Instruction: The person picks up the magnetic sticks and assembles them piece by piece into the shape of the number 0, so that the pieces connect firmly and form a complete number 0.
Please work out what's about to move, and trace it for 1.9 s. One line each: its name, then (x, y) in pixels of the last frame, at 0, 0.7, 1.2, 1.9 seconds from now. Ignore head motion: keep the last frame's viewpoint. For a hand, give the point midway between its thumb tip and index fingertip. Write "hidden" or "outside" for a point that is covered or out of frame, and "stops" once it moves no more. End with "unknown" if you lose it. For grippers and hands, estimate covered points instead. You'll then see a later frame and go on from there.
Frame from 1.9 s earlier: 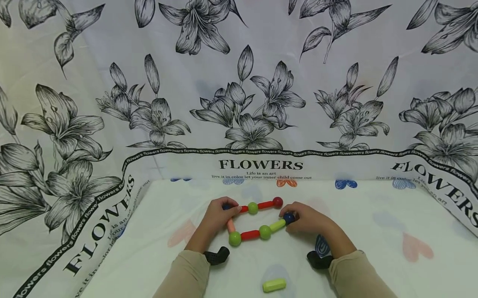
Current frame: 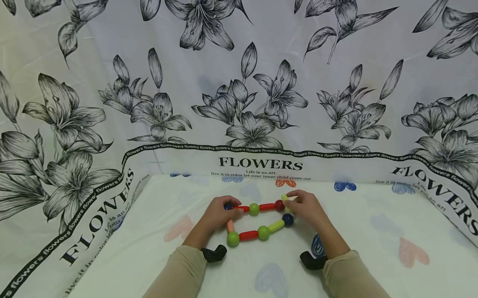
yellow-green magnetic stick: (286, 204) (283, 208) (283, 213) (284, 217)
right hand: (280, 201) (280, 202) (276, 205) (277, 214)

